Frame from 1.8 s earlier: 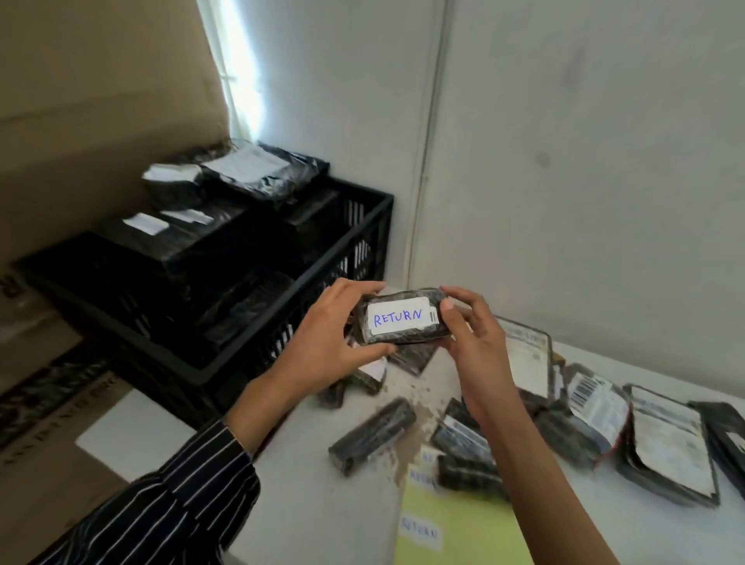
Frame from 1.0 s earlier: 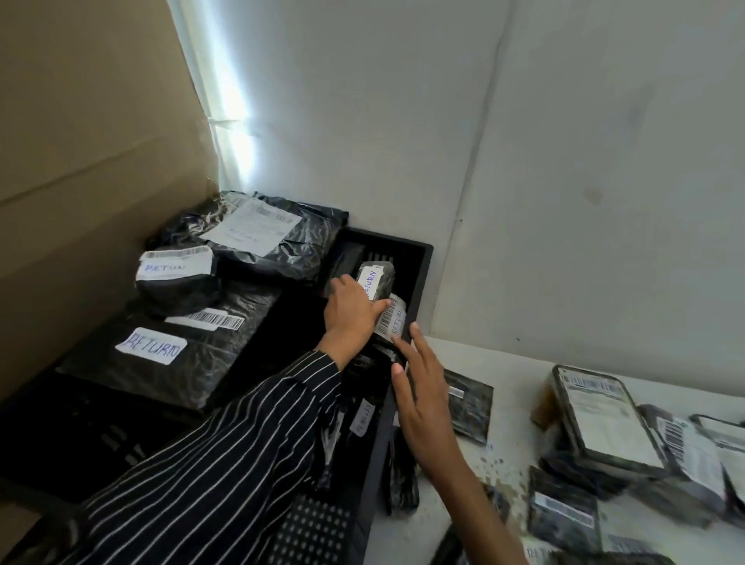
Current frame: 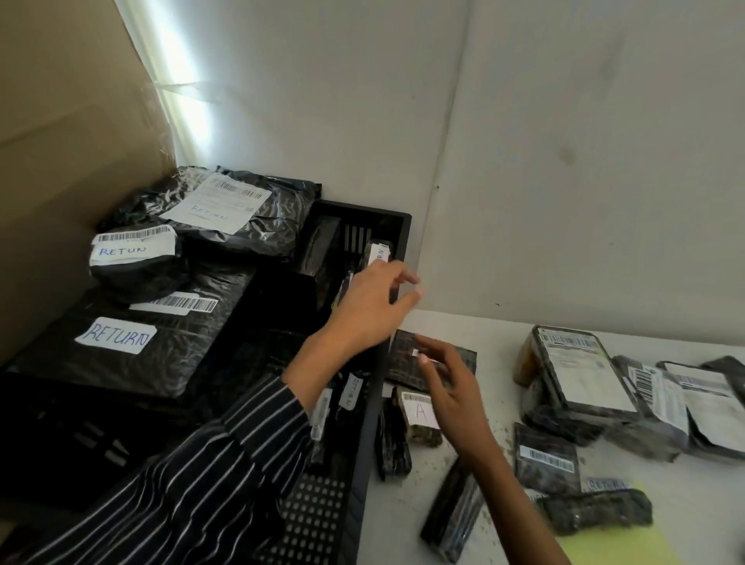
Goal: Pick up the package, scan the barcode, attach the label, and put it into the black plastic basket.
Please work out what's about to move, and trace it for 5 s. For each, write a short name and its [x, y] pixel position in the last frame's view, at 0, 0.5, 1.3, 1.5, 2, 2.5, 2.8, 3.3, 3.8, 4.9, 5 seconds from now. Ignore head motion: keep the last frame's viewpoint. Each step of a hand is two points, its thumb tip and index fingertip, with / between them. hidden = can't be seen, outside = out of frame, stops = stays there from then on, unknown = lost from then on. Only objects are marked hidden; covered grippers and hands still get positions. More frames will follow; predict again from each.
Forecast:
long black wrapped package: [454, 509] [464, 499] [539, 512] [620, 538] [678, 545] [687, 512] [687, 511] [710, 542] outside outside outside
left hand: [422, 289]/[423, 281] [502, 467]/[482, 453] [524, 515]/[517, 525] [622, 529]/[606, 534] [684, 534]/[648, 532] [692, 501]/[653, 496] [692, 501]/[649, 493] [705, 519]/[682, 524] outside outside/[551, 559] outside/[554, 554]
right hand: [420, 357]/[411, 337] [489, 461]/[488, 452] [611, 483]/[619, 501] [708, 514]/[708, 532] outside outside outside outside outside outside outside

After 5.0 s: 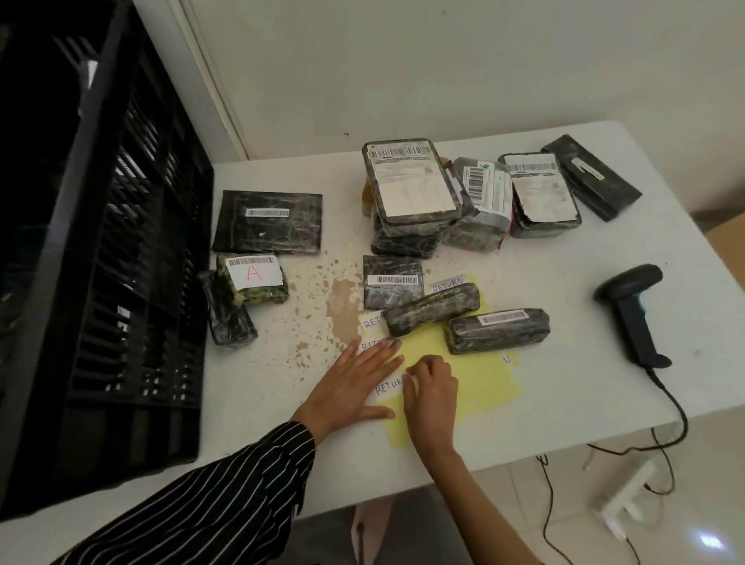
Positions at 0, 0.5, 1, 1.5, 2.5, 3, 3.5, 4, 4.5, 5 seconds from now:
long black wrapped package: [497, 330] [497, 330] [497, 330] [497, 330] [503, 323] [500, 318] [512, 315] [531, 294] [495, 291] [316, 221]
white RETURN sticker: [390, 384] [385, 388] [386, 404] [500, 342] [495, 333] [498, 323] [507, 324] [519, 290] [480, 289] [305, 227]
left hand: [398, 411]/[400, 354] [395, 409]/[398, 354] [392, 412]/[395, 357] [432, 365]/[432, 337] [465, 349]/[481, 327] [462, 331]/[479, 320] [476, 326]/[476, 303] [503, 294]/[495, 267] [439, 271]/[449, 274] [330, 280]/[277, 193]
right hand: [409, 379]/[410, 376] [414, 392]/[404, 388] [413, 421]/[405, 415] [512, 346]/[524, 349] [502, 327]/[519, 330] [508, 307]/[526, 298] [525, 327]/[537, 301] [534, 292]/[553, 270] [517, 250]/[512, 258] [344, 112]/[342, 128]

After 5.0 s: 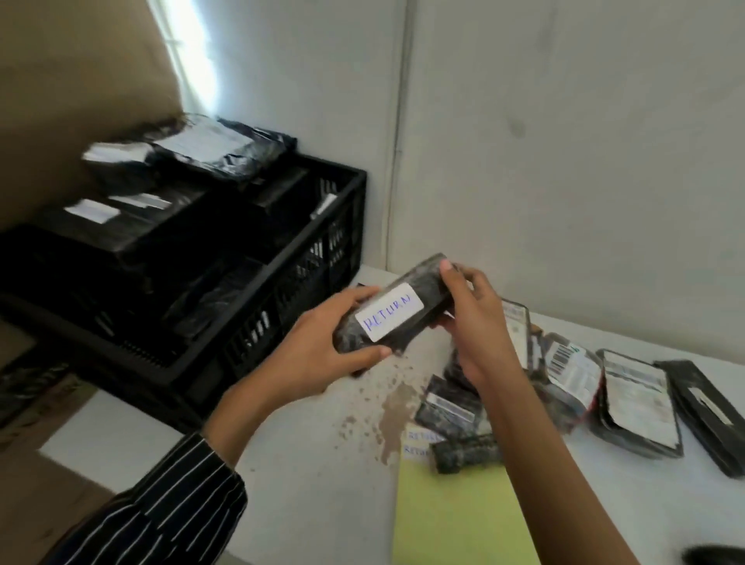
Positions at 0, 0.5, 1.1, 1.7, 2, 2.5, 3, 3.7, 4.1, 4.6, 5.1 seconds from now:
long black wrapped package: [396, 310] [227, 233] [277, 305] [267, 311] [241, 306] hidden hidden hidden hidden hidden hidden
black barcode scanner: [712, 556] [712, 556] [712, 556] [712, 556] [712, 556] [712, 556] [712, 556] outside outside outside outside
rectangular package with large white shipping label: [513, 332] [513, 332] [513, 332] [513, 332] [513, 332] [513, 332] [495, 324] [590, 441] [596, 456] [605, 470] [608, 478]
white RETURN sticker: [389, 311] [224, 227] [283, 313] [275, 312] [247, 300] hidden hidden hidden hidden hidden hidden
left hand: [389, 351]/[384, 288] [232, 241]/[222, 234] [285, 338]/[288, 295] [276, 322]/[293, 294] [287, 242]/[296, 235] [427, 318]/[424, 316] [475, 335]/[463, 325] [551, 450]/[545, 426] [559, 470]/[550, 443] [571, 487]/[558, 458] [573, 492]/[561, 462]
right hand: [443, 261]/[440, 269] [279, 258]/[280, 243] [273, 260]/[277, 240] [271, 260]/[275, 237] [316, 291]/[312, 276] [500, 352]/[513, 356] [515, 347]/[530, 357] outside outside [679, 542]/[668, 561] [682, 547]/[667, 562]

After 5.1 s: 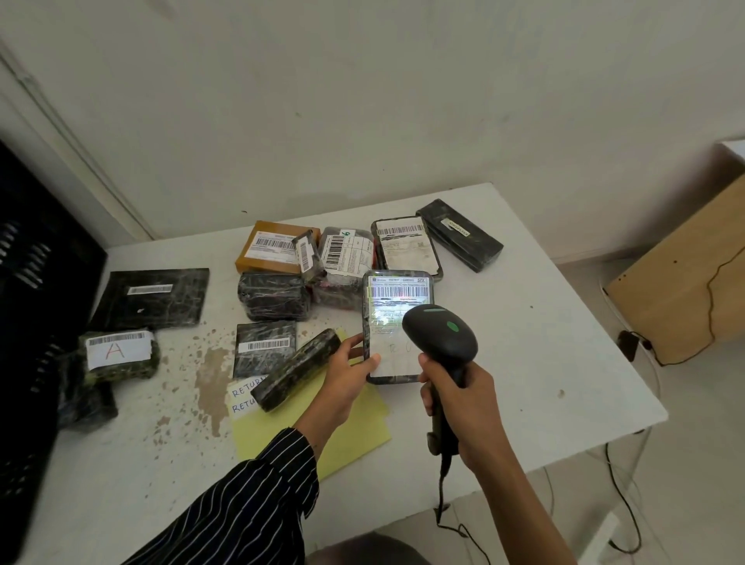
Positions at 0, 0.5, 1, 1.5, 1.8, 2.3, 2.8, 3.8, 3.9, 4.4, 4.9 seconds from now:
black barcode scanner: [445, 361] [447, 364] [443, 364] [456, 368] [504, 365] [518, 375] [511, 371] stops
rectangular package with large white shipping label: [399, 326] [398, 325] [399, 328] [400, 331] [414, 350] [416, 361] stops
long olive-black wrapped package: [296, 369] [296, 369] [296, 369] [296, 369] [296, 369] [300, 363] [266, 376] [150, 391] stops
white RETURN sticker: hidden hidden hidden hidden hidden hidden hidden [254, 425] [254, 425] [247, 430] [238, 446]
left hand: [377, 355]/[367, 335] [377, 356]/[368, 337] [377, 357]/[369, 337] [377, 357]/[368, 339] [392, 372]/[384, 363] [308, 387]/[291, 359] [254, 385]/[245, 374] [258, 437]/[273, 380] [259, 440]/[278, 382] [256, 445]/[280, 394] [253, 448]/[281, 390]
right hand: [422, 357]/[421, 372] [422, 359]/[422, 376] [416, 357]/[420, 373] [427, 368]/[439, 371] [490, 388]/[512, 379] [461, 362]/[485, 340] [280, 419]/[283, 395] [269, 414]/[269, 409] [270, 416]/[270, 410] [266, 422]/[264, 414] [246, 448]/[238, 450]

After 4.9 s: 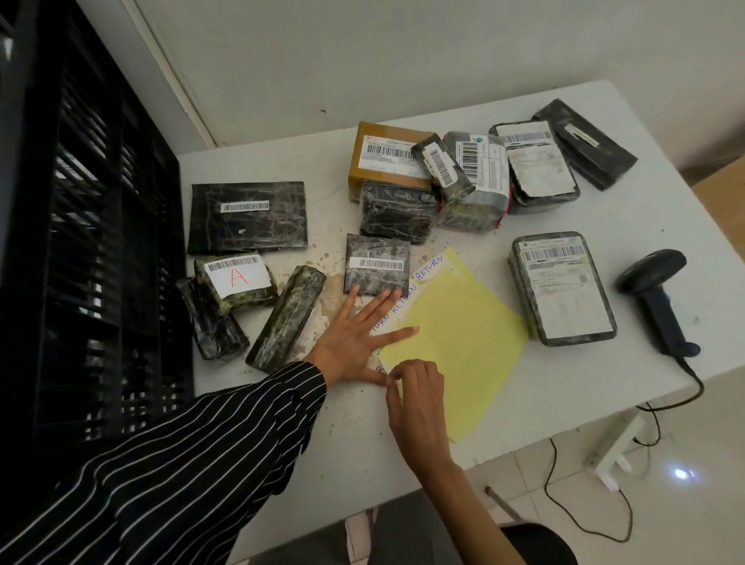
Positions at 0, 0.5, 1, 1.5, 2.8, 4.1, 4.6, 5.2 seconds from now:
rectangular package with large white shipping label: [563, 289] [563, 289] [563, 289] [563, 289] [559, 290] [282, 211] outside outside
white RETURN sticker: [389, 374] [429, 381] [500, 325] [572, 292] [555, 286] [263, 214] outside outside
yellow paper sheet: [456, 340] [459, 322] [436, 313] stops
left hand: [400, 376]/[416, 319] [400, 376]/[420, 317] [406, 340]/[420, 313] [569, 273]/[548, 286] [550, 292]/[535, 271] [151, 222]/[102, 164] outside outside
right hand: [398, 376]/[395, 379] [432, 376]/[429, 373] [508, 332]/[518, 334] [577, 297]/[594, 298] [570, 284]/[592, 266] [341, 189]/[338, 108] outside outside

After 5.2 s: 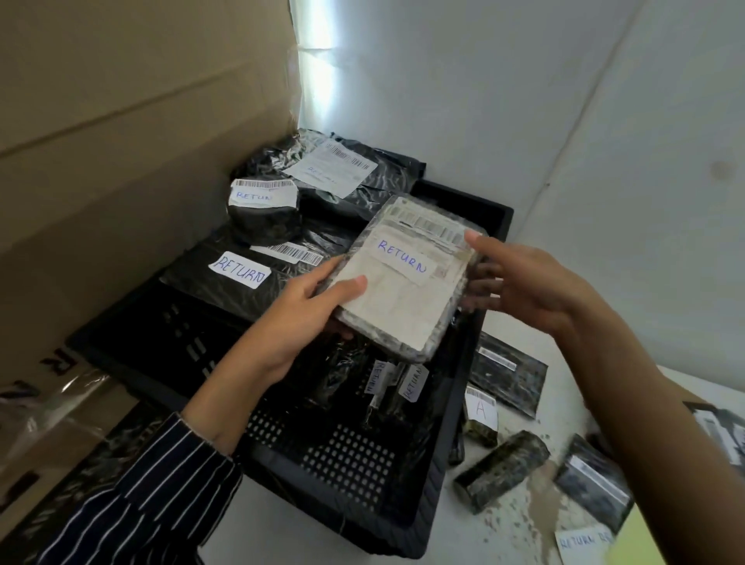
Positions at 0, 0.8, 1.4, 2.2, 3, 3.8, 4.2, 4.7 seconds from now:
rectangular package with large white shipping label: [404, 275] [362, 413] [359, 433] [273, 421] [247, 416] hidden hidden [255, 431]
long olive-black wrapped package: [502, 471] [502, 471] [502, 471] [502, 471] [502, 471] [502, 471] [515, 462] [528, 466]
white RETURN sticker: [403, 257] [351, 415] [351, 442] hidden hidden hidden hidden hidden
left hand: [365, 280]/[370, 260] [267, 315]/[273, 277] [256, 307]/[269, 274] [249, 305]/[260, 268] [241, 302]/[255, 268] [505, 364]/[512, 356] [529, 488]/[484, 449] [515, 504]/[491, 455]
right hand: [458, 235]/[452, 250] [354, 368]/[347, 336] [366, 405]/[334, 378] [312, 453]/[299, 401] [278, 440]/[276, 426] [556, 387]/[533, 385] [538, 462]/[535, 427] [573, 480]/[571, 443]

